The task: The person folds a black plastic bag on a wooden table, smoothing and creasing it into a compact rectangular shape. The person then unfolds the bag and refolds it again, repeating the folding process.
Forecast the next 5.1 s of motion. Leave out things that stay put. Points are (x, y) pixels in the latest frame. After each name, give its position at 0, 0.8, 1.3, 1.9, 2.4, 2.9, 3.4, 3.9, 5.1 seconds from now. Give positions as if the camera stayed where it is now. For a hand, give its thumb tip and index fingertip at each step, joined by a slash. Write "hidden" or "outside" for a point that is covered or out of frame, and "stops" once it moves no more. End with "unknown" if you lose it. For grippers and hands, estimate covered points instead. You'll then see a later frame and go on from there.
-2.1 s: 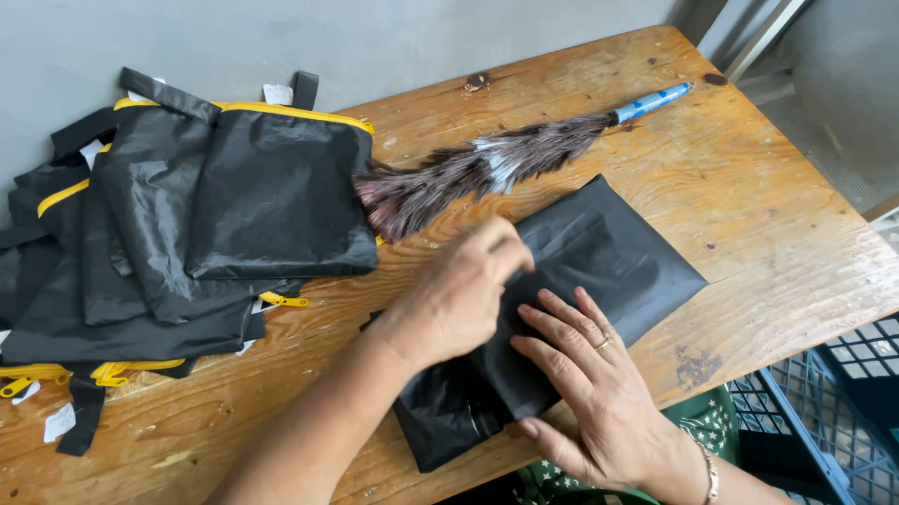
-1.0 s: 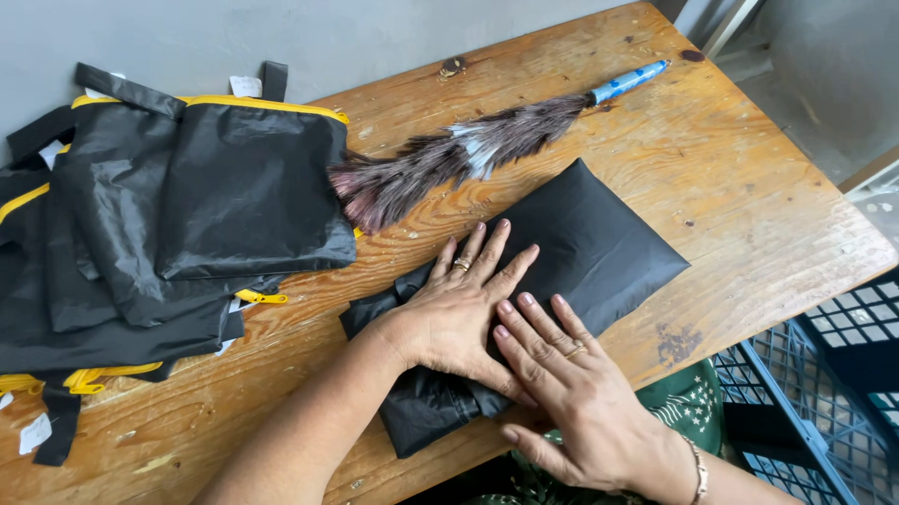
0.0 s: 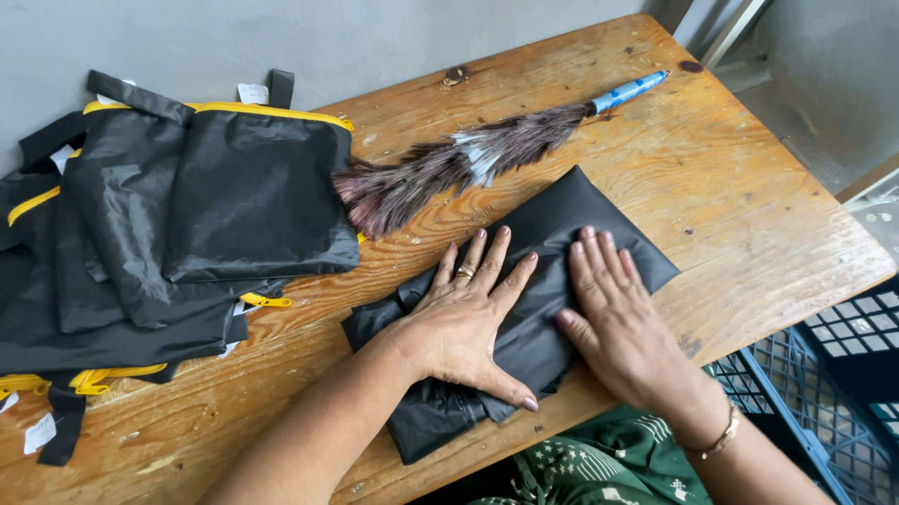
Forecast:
black plastic bag: (513, 309) (510, 306) (511, 304) (510, 303) (512, 301) (502, 316) (499, 322) (507, 319) (512, 303)
left hand: (531, 407)/(532, 253) (512, 268)/(523, 255) (522, 272)/(531, 260) (510, 258)/(492, 217) (510, 263)/(487, 209) (496, 265)/(457, 220) (516, 290)/(454, 222) (537, 316)/(481, 212) (524, 344)/(501, 291)
right hand: (559, 315)/(572, 243) (513, 389)/(493, 366) (494, 366)/(487, 363) (491, 368)/(492, 380) (473, 411)/(477, 369) (490, 439)/(480, 383) (472, 471)/(460, 394) (542, 334)/(555, 279) (616, 254)/(640, 214)

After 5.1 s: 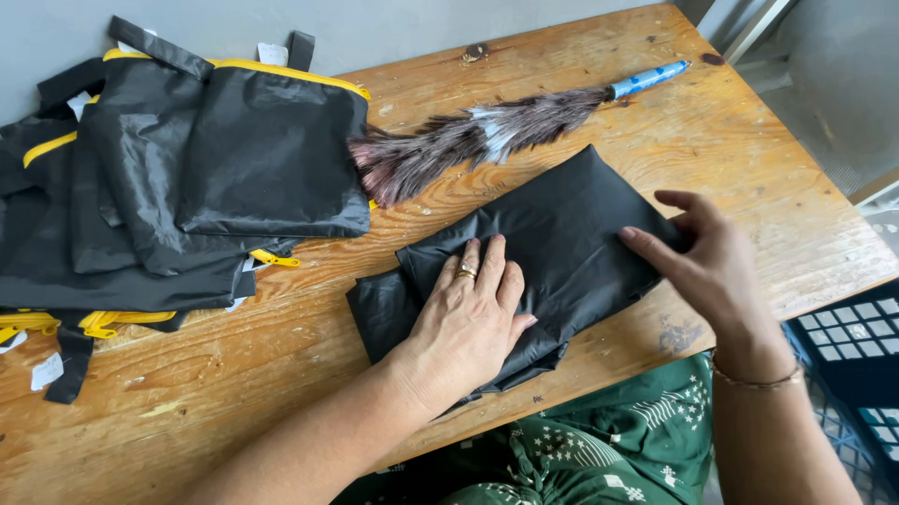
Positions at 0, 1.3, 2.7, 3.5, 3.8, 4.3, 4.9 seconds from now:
black plastic bag: (520, 278) (493, 305) (482, 312) (492, 299) (494, 300) stops
left hand: (530, 318)/(511, 264) (498, 345)/(498, 259) (446, 255)/(449, 231) (441, 237)/(444, 220) (448, 244)/(446, 223) (455, 244)/(451, 239) (457, 245)/(455, 239)
right hand: (628, 235)/(653, 198) (559, 336)/(543, 282) (497, 418)/(479, 331) (537, 359)/(506, 268) (477, 325)/(473, 234) (479, 332)/(482, 235) (474, 339)/(481, 237)

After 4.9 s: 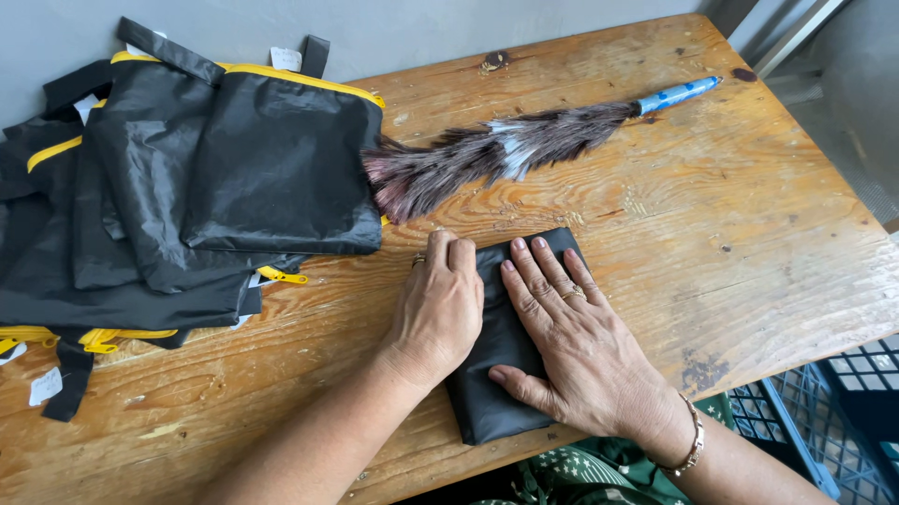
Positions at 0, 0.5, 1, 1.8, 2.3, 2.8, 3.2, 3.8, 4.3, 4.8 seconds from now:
black plastic bag: (517, 334) (519, 337) (517, 336) (537, 303) (534, 251) (558, 238) (553, 227) (522, 205) (547, 231) (569, 268)
left hand: (472, 268)/(470, 263) (471, 254)/(439, 234) (493, 270)/(462, 286) (522, 311)/(459, 192) (506, 322)/(457, 206) (529, 284)/(498, 205) (527, 274)/(487, 218) (523, 251)/(485, 155) (554, 260)/(500, 167) (564, 269)/(532, 175)
right hand: (490, 376)/(501, 268) (493, 377)/(503, 269) (494, 379)/(510, 267) (570, 317)/(552, 254) (552, 290)/(555, 232) (587, 312)/(637, 128) (490, 265)/(505, 178) (508, 259)/(539, 165) (535, 263)/(571, 208) (533, 204)/(566, 221)

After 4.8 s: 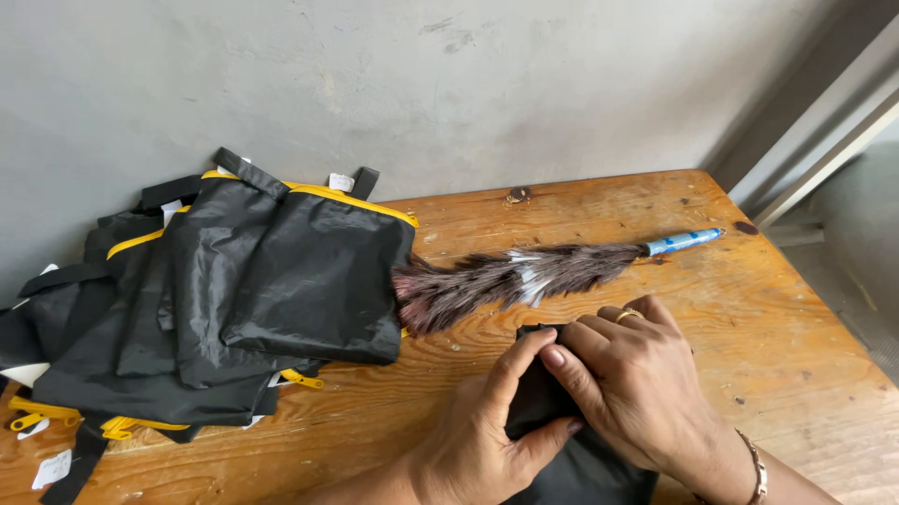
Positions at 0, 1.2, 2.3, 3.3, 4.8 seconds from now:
black plastic bag: (579, 421) (531, 440) (502, 479) (577, 464) (574, 459)
left hand: (574, 422)/(547, 331) (494, 378)/(510, 319) (548, 428)/(507, 390) outside/(581, 428) outside/(543, 443)
right hand: (547, 353)/(578, 369) (650, 429)/(640, 419) (609, 468)/(556, 437) (694, 482)/(672, 400) (576, 498)/(651, 411)

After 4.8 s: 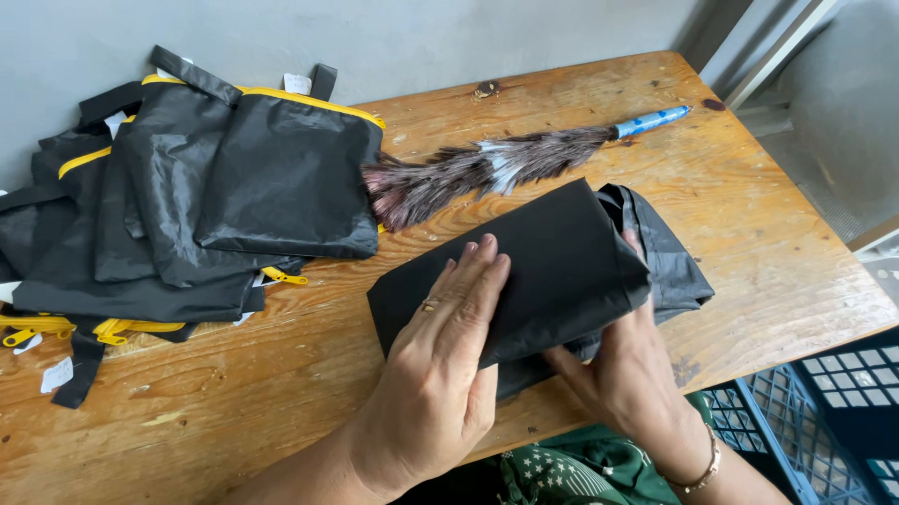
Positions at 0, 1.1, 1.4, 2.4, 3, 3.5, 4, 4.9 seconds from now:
black plastic bag: (537, 295) (558, 292) (568, 288) (492, 288) (481, 290) (549, 293) (545, 297) (537, 287)
left hand: (477, 338)/(501, 265) (564, 400)/(489, 289) (509, 353)/(434, 269) (421, 314)/(379, 294) (420, 292)/(308, 286) (447, 308)/(437, 262) (473, 338)/(507, 293) (404, 329)/(372, 246)
right hand: (544, 342)/(608, 253) (586, 307)/(602, 306) (521, 345)/(537, 324) (462, 358)/(503, 282) (397, 405)/(402, 295) (407, 415)/(400, 370) (430, 400)/(426, 372) (453, 357)/(485, 275)

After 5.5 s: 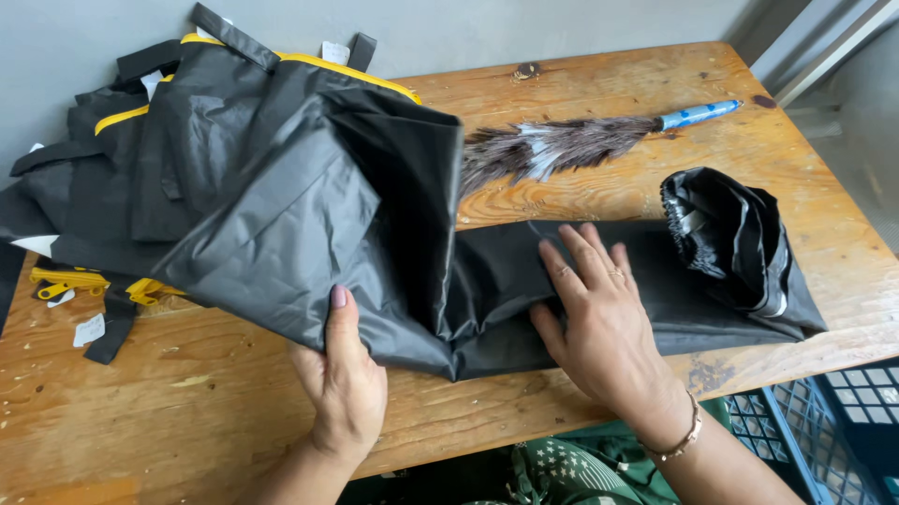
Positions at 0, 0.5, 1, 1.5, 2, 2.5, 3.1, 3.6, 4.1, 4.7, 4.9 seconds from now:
black plastic bag: (492, 281) (586, 275) (590, 289) (586, 293) (572, 288) (581, 287) stops
left hand: (340, 292)/(337, 267) (491, 356)/(507, 400) (472, 305)/(483, 268) (529, 323)/(504, 277) (537, 303)/(519, 238) (529, 306)/(510, 240) (522, 313)/(508, 250) (500, 319)/(489, 255) (487, 342)/(495, 275) (477, 337)/(500, 299) (479, 339)/(499, 301)
right hand: (538, 310)/(544, 247) (547, 301)/(535, 267) (551, 325)/(534, 293) (521, 340)/(540, 258) (559, 297)/(573, 232) (600, 290)/(623, 226) (609, 284)/(639, 225) (534, 310)/(545, 247) (623, 338)/(616, 319) (533, 344)/(523, 325) (600, 321)/(588, 300)

